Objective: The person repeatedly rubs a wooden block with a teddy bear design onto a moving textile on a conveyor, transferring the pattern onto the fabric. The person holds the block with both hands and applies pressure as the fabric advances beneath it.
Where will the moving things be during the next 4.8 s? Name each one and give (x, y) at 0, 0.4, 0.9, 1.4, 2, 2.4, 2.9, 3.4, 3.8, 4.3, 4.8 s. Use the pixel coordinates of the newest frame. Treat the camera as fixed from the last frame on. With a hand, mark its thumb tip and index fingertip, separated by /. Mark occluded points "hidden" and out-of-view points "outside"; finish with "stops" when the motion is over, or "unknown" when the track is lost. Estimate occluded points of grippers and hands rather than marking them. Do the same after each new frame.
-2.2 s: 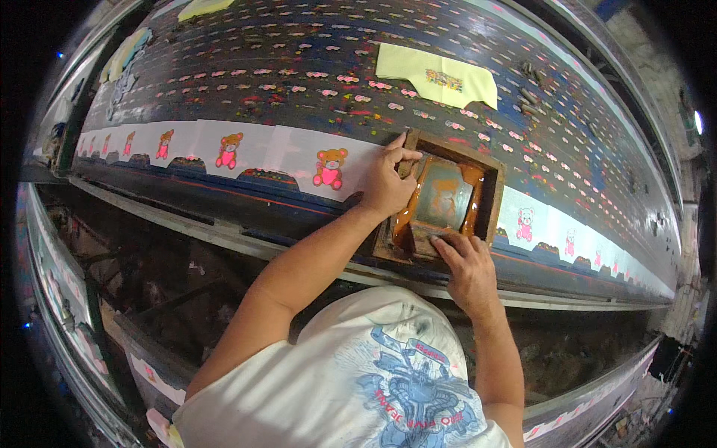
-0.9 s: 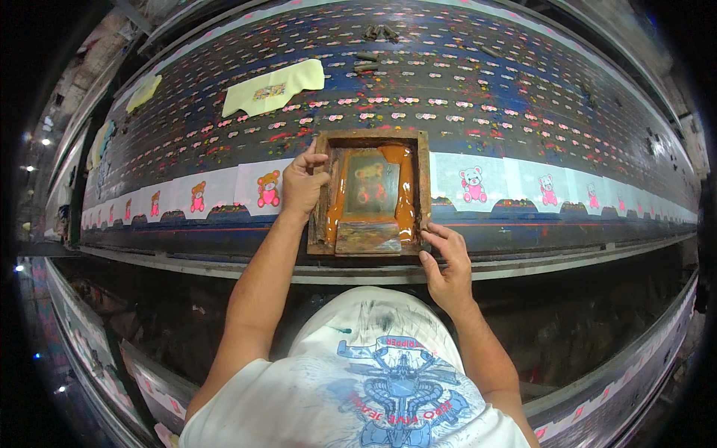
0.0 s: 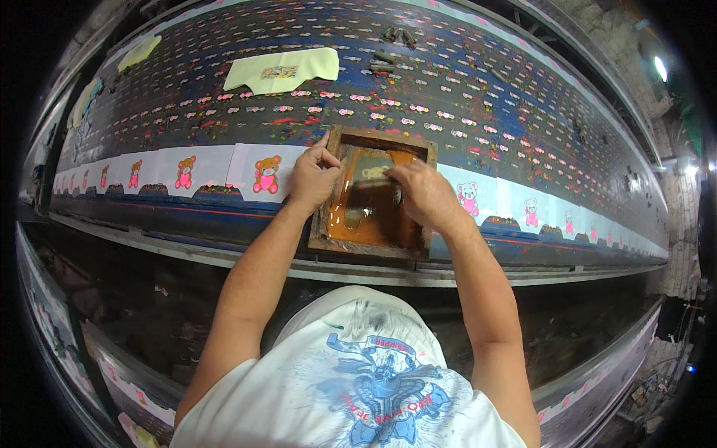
wooden screen-printing frame: (373, 194) (376, 194) (377, 195) (391, 194) (462, 207) (448, 203) (456, 205) (462, 206) (461, 206) (500, 211) (529, 219)
wooden squeegee block: (379, 186) (381, 176) (368, 239) (364, 240) (364, 240) (383, 240) (425, 205) (442, 203) (424, 253) stops
left hand: (335, 168)/(332, 167) (339, 168)/(336, 168) (341, 170)/(341, 157) (345, 174)/(346, 167) (415, 190)/(418, 177) (414, 190)/(416, 179) (425, 189)/(424, 188) (431, 189)/(430, 189) (432, 186)/(429, 185) (466, 195)/(468, 191) (492, 204)/(495, 198)
right hand: (406, 189)/(390, 173) (406, 195)/(383, 174) (384, 260)/(373, 237) (421, 264)/(431, 241) (495, 267)/(500, 249) (469, 270)/(472, 249) (491, 212)/(479, 199) (489, 223)/(473, 203) (478, 266)/(470, 245) (519, 263)/(523, 248) (550, 267)/(554, 256)

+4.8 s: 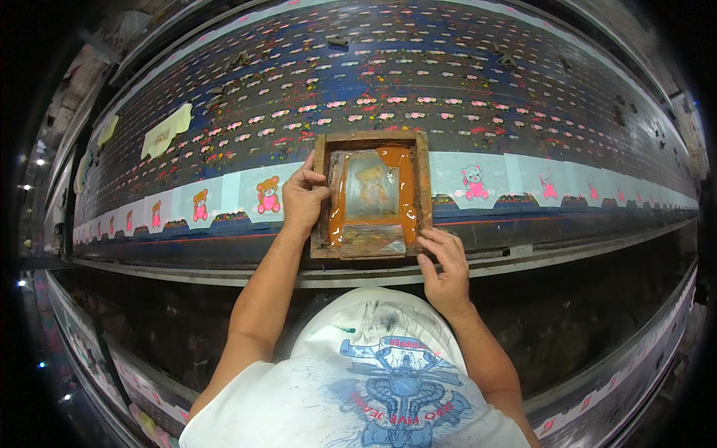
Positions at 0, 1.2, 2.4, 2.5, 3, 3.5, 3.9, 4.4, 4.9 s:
wooden screen-printing frame: (371, 195) (377, 195) (417, 190) (448, 189) (472, 191) (460, 189) (466, 190) (469, 192) (473, 186)
wooden squeegee block: (372, 240) (400, 164) (438, 233) (438, 233) (438, 233) (440, 230) (464, 191) (470, 177) (465, 219)
left hand: (327, 189)/(323, 182) (339, 186)/(333, 189) (370, 179)/(364, 177) (402, 178)/(398, 175) (420, 182)/(414, 173) (422, 182)/(418, 178) (429, 181)/(424, 180) (436, 181)/(432, 179) (431, 175)/(428, 172)
right hand: (419, 258)/(419, 240) (400, 171)/(378, 158) (458, 249)/(463, 227) (484, 247)/(490, 226) (516, 248)/(520, 227) (493, 243)/(483, 228) (502, 192)/(489, 181) (498, 194)/(478, 179) (493, 240)/(485, 225)

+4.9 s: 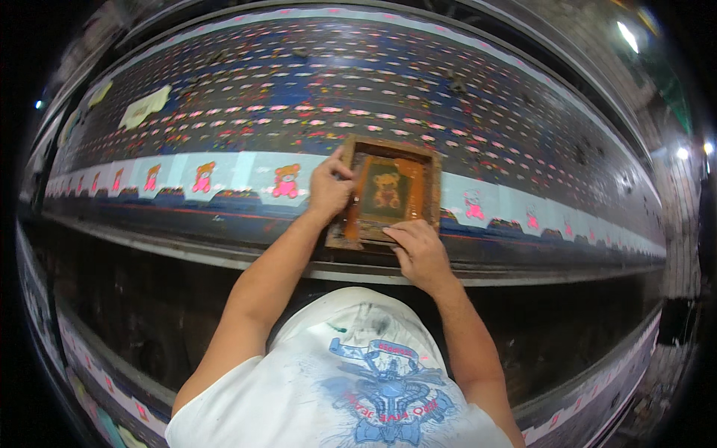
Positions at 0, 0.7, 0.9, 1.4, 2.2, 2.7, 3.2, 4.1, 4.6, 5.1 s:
wooden screen-printing frame: (385, 195) (470, 210) (470, 210) (456, 209) (465, 212) (465, 212) (503, 215) (517, 221) (520, 222) (523, 221)
wooden squeegee block: (383, 231) (450, 243) (450, 242) (449, 242) (465, 201) (466, 249) (503, 253) (532, 250) (536, 210) (533, 219)
left hand: (351, 182)/(347, 178) (429, 195)/(428, 189) (426, 196)/(426, 191) (425, 199)/(425, 194) (432, 201)/(432, 197) (432, 201)/(436, 189) (467, 204)/(472, 196) (494, 213)/(495, 208) (497, 214)/(497, 211) (499, 213)/(499, 211)
right hand: (396, 248)/(389, 231) (484, 258)/(483, 246) (488, 257)/(487, 246) (483, 249)/(475, 239) (487, 211)/(474, 198) (481, 263)/(475, 246) (525, 261)/(526, 247) (540, 262)/(537, 249) (546, 218)/(540, 206) (542, 229)/(533, 217)

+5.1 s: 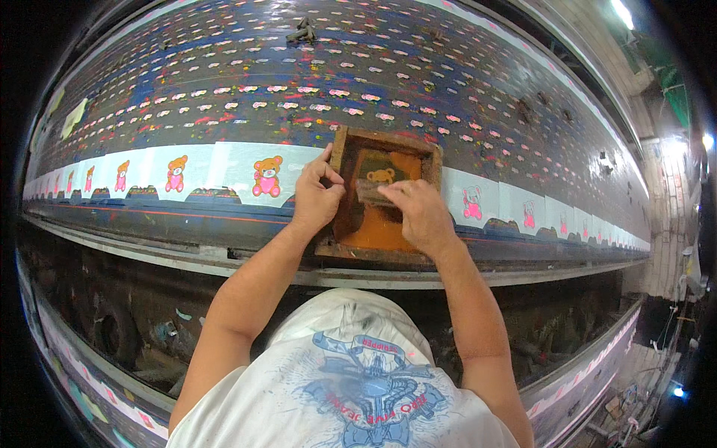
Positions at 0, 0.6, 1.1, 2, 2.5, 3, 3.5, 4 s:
wooden screen-printing frame: (381, 196) (381, 197) (462, 208) (461, 207) (463, 208) (467, 209) (478, 210) (523, 219)
wooden squeegee block: (383, 193) (380, 245) (380, 245) (470, 247) (479, 181) (474, 231) (475, 252) (475, 252)
left hand: (338, 185)/(335, 182) (333, 183)/(334, 175) (418, 195)/(421, 189) (426, 199)/(424, 197) (429, 199)/(427, 197) (434, 198)/(439, 182) (436, 198)/(445, 185) (490, 207)/(496, 198)
right hand: (404, 207)/(384, 189) (410, 260)/(417, 239) (486, 262)/(494, 246) (485, 257)/(475, 243) (494, 188)/(483, 173) (487, 243)/(474, 227) (493, 261)/(500, 242) (536, 260)/(543, 246)

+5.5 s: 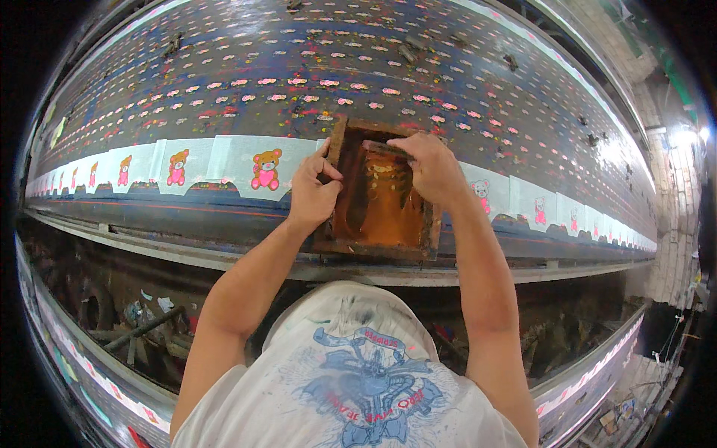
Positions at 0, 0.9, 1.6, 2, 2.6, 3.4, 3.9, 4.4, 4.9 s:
wooden screen-printing frame: (381, 188) (387, 189) (475, 204) (464, 203) (473, 204) (475, 205) (485, 205) (536, 216) (524, 214)
wooden squeegee block: (390, 150) (364, 235) (364, 235) (477, 246) (486, 232) (479, 230) (482, 247) (482, 247) (520, 250)
left hand: (336, 183)/(334, 178) (335, 178)/(342, 162) (426, 193)/(430, 182) (429, 195)/(430, 187) (435, 198)/(437, 189) (440, 195)/(442, 176) (439, 192)/(449, 179) (499, 206)/(507, 196) (503, 210)/(508, 200)
right hand: (415, 160)/(394, 142) (415, 256)/(423, 233) (502, 265)/(509, 248) (481, 269)/(481, 251) (506, 236)/(494, 222) (492, 247)/(482, 226) (506, 258)/(512, 241) (551, 264)/(554, 250) (544, 271)/(552, 257)

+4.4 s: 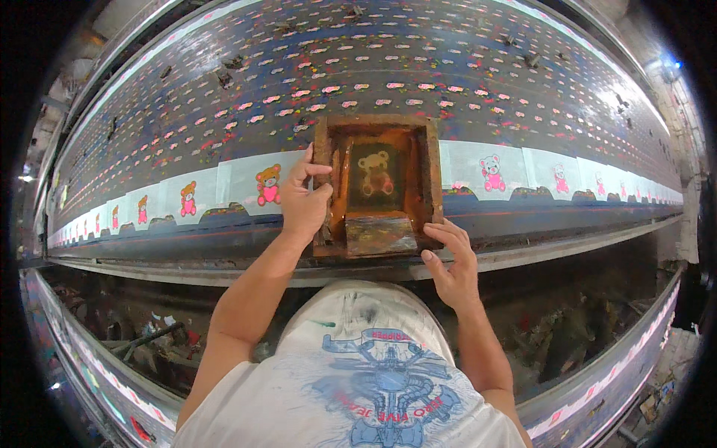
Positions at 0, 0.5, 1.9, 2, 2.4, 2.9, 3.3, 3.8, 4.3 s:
wooden screen-printing frame: (376, 185) (382, 186) (388, 185) (389, 183) (390, 185) (472, 182) (493, 182) (480, 183) (486, 183)
wooden squeegee block: (381, 234) (385, 235) (389, 215) (388, 227) (402, 234) (402, 234) (503, 226) (497, 225) (490, 149)
left hand: (324, 187)/(326, 172) (333, 190)/(332, 175) (342, 183)/(342, 160) (343, 184)/(343, 160) (337, 182)/(340, 164) (419, 177)/(426, 164) (439, 182)/(440, 165) (441, 183)/(442, 168) (448, 180)/(446, 159)
right hand: (421, 253)/(426, 229) (408, 266)/(406, 242) (413, 230)/(386, 211) (412, 243)/(383, 223) (429, 245)/(430, 222) (511, 239)/(515, 221) (522, 247)/(527, 226) (510, 240)/(500, 224) (517, 156)/(502, 143)

